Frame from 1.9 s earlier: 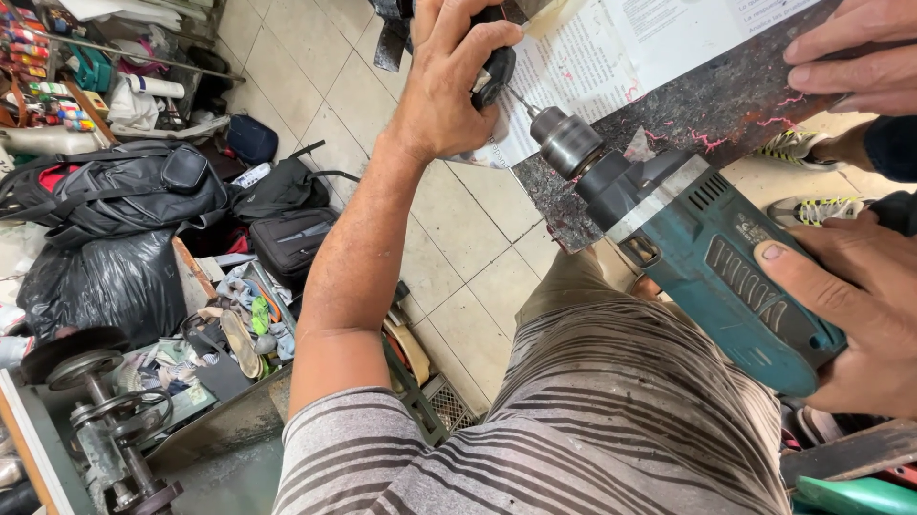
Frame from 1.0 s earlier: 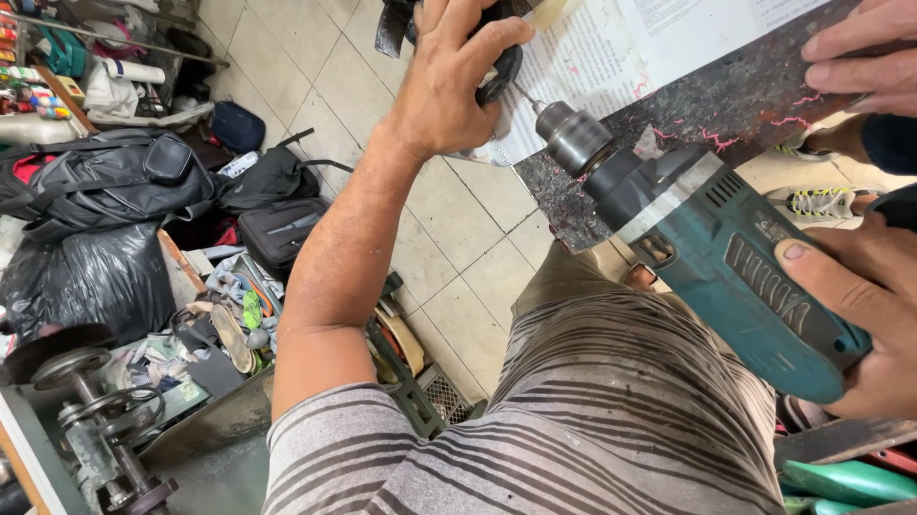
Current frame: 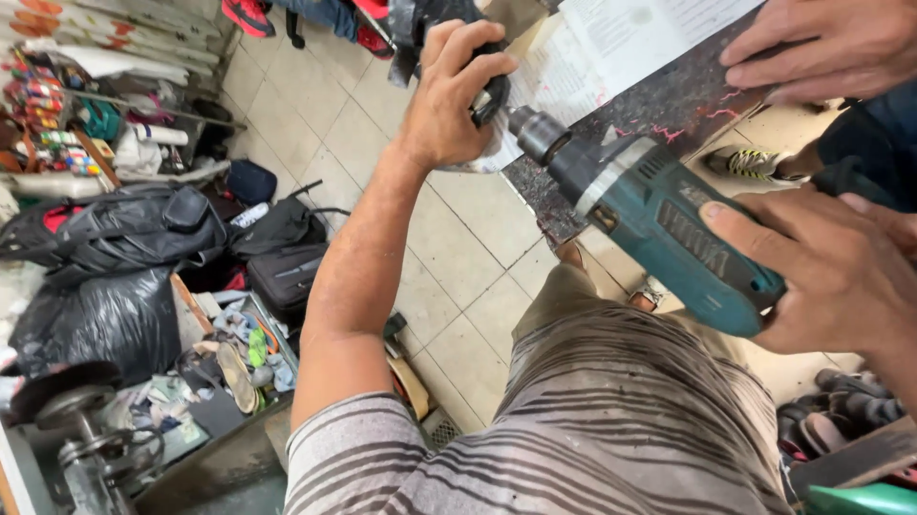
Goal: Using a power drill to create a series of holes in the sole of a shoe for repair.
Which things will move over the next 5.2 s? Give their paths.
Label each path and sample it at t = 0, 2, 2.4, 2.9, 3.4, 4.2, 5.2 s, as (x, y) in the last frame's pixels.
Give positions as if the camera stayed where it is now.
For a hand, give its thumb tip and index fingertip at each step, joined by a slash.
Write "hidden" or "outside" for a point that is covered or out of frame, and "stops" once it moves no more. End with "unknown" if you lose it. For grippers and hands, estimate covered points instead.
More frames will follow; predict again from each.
teal power drill: (648, 212) (736, 163) (720, 151) (709, 152) (694, 174) (689, 162) (685, 162)
black shoe with red trim: (447, 36) (483, 3) (499, 36) (526, 42) (530, 47) (515, 50) (530, 42)
left hand: (505, 95)/(508, 63) (476, 67)/(467, 1) (510, 66)/(490, 31) (531, 64)/(524, 36) (559, 54)/(536, 47) (554, 41)/(526, 43) (535, 56)/(528, 76)
right hand: (714, 296)/(711, 215) (874, 156)/(733, 176) (807, 276)/(840, 158) (784, 266)/(821, 156) (739, 258)/(793, 196) (773, 251)/(799, 171) (769, 258)/(790, 168)

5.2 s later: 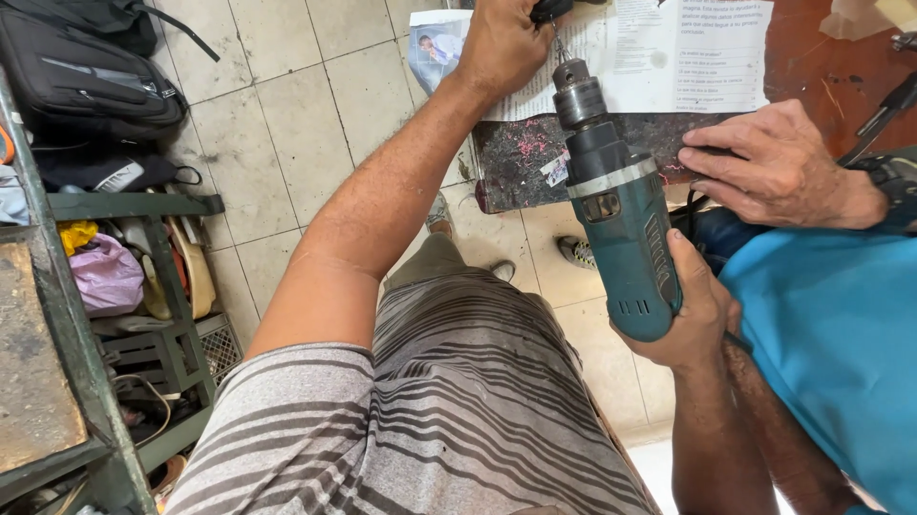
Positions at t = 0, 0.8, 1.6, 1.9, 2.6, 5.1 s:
teal power drill: (613, 195) (611, 188) (632, 220) (632, 219) (628, 222) (622, 215)
black shoe with red trim: (552, 7) (558, 4) outside outside outside (551, 6)
left hand: (546, 24)/(533, 38) (545, 21)/(558, 22) (587, 5)/outside (577, 17)/outside (552, 20)/outside (559, 14)/(543, 15)
right hand: (621, 293)/(676, 238) (620, 284)/(676, 228) (628, 314)/(700, 256) (614, 322)/(693, 246) (694, 256)/(621, 245) (624, 310)/(685, 262)

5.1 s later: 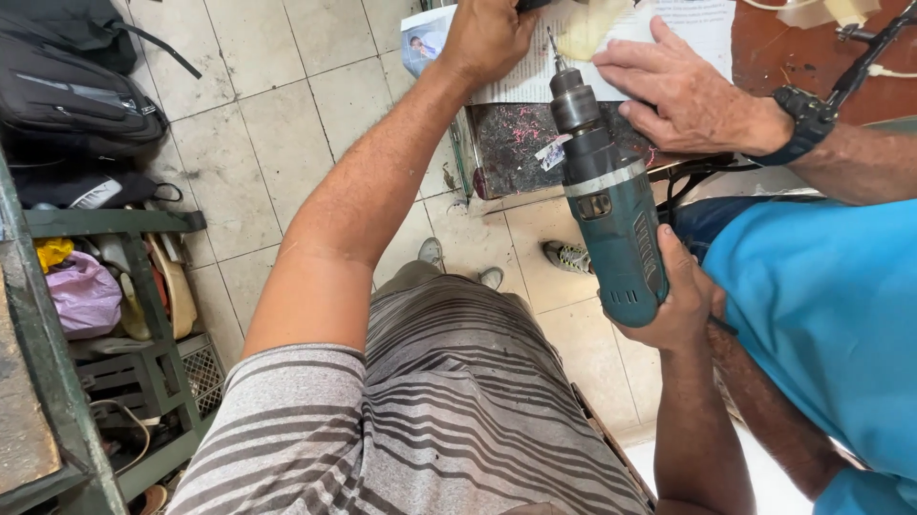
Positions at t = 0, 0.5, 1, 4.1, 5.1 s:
teal power drill: (606, 193) (606, 197) (600, 200) (628, 177) (600, 196)
black shoe with red trim: (530, 4) hidden hidden outside outside
right hand: (612, 285)/(667, 232) (610, 287)/(667, 227) (614, 290)/(660, 239) (723, 163)/(713, 120) (579, 295)/(656, 236)

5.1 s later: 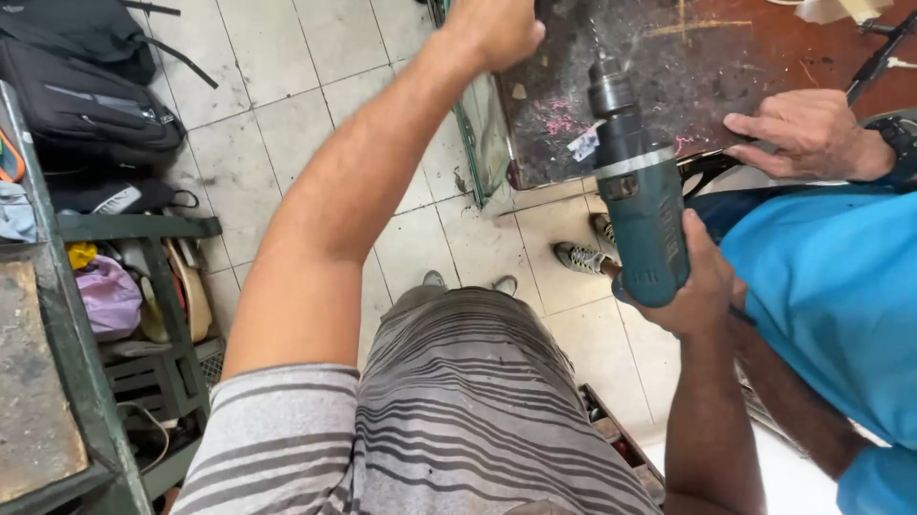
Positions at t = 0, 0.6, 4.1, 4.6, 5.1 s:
black shoe with red trim: outside outside hidden hidden (562, 34)
left hand: (534, 23)/(523, 21) (541, 16)/outside unknown
right hand: (615, 276)/(694, 215) (644, 267)/(695, 218) (645, 267)/(711, 206) (637, 267)/(700, 205) (637, 273)/(699, 219)

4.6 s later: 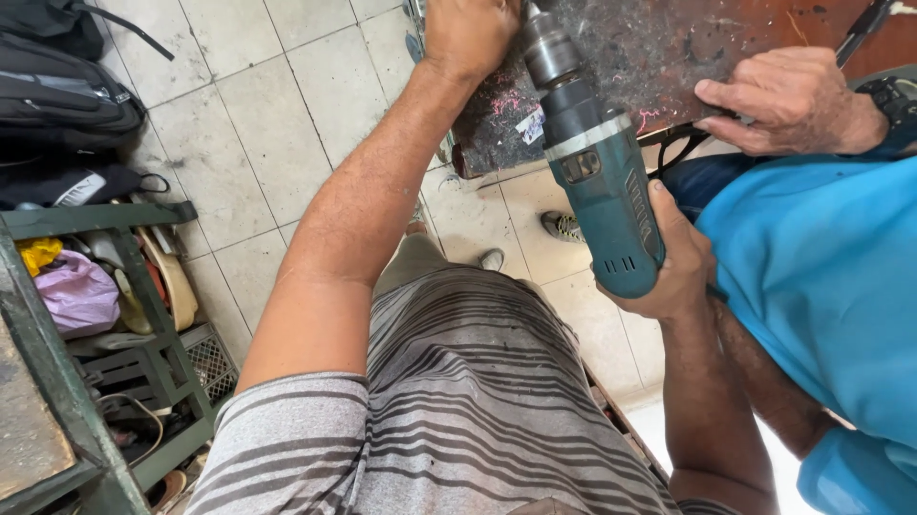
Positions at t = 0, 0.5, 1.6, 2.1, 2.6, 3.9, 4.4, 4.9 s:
teal power drill: (592, 154) (592, 163) (592, 172) stops
left hand: outside/(507, 13) (509, 5)/(504, 11) outside unknown
right hand: (598, 259)/(662, 191) (596, 266)/(660, 208) stops

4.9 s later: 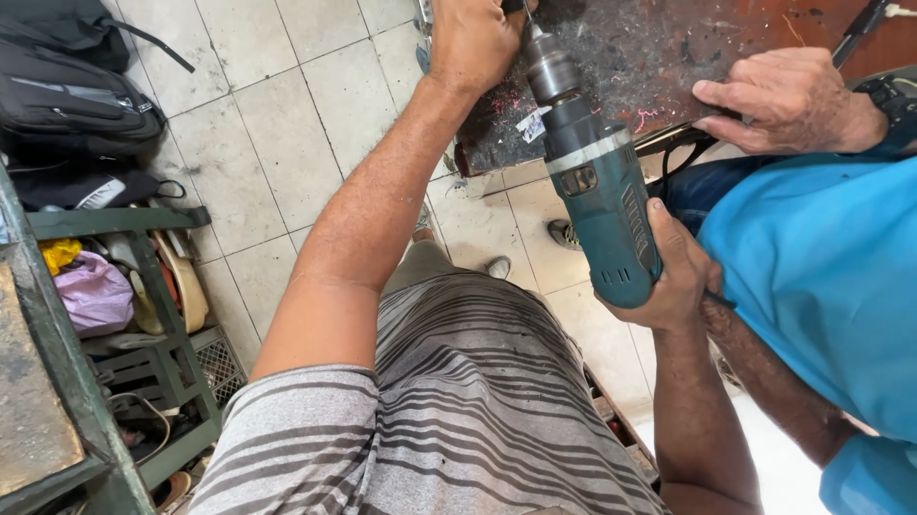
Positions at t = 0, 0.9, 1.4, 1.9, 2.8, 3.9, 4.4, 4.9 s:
teal power drill: (590, 166) (578, 160) (624, 185) (629, 191) (598, 197) (570, 193) (573, 151) (573, 155)
black shoe with red trim: outside outside outside outside outside (466, 7) outside outside
right hand: (606, 261)/(658, 204) (594, 256)/(645, 204) (616, 285)/(684, 232) (621, 281)/(686, 228) (617, 277)/(656, 236) (580, 285)/(634, 230) (574, 246)/(633, 204) (562, 246)/(623, 206)

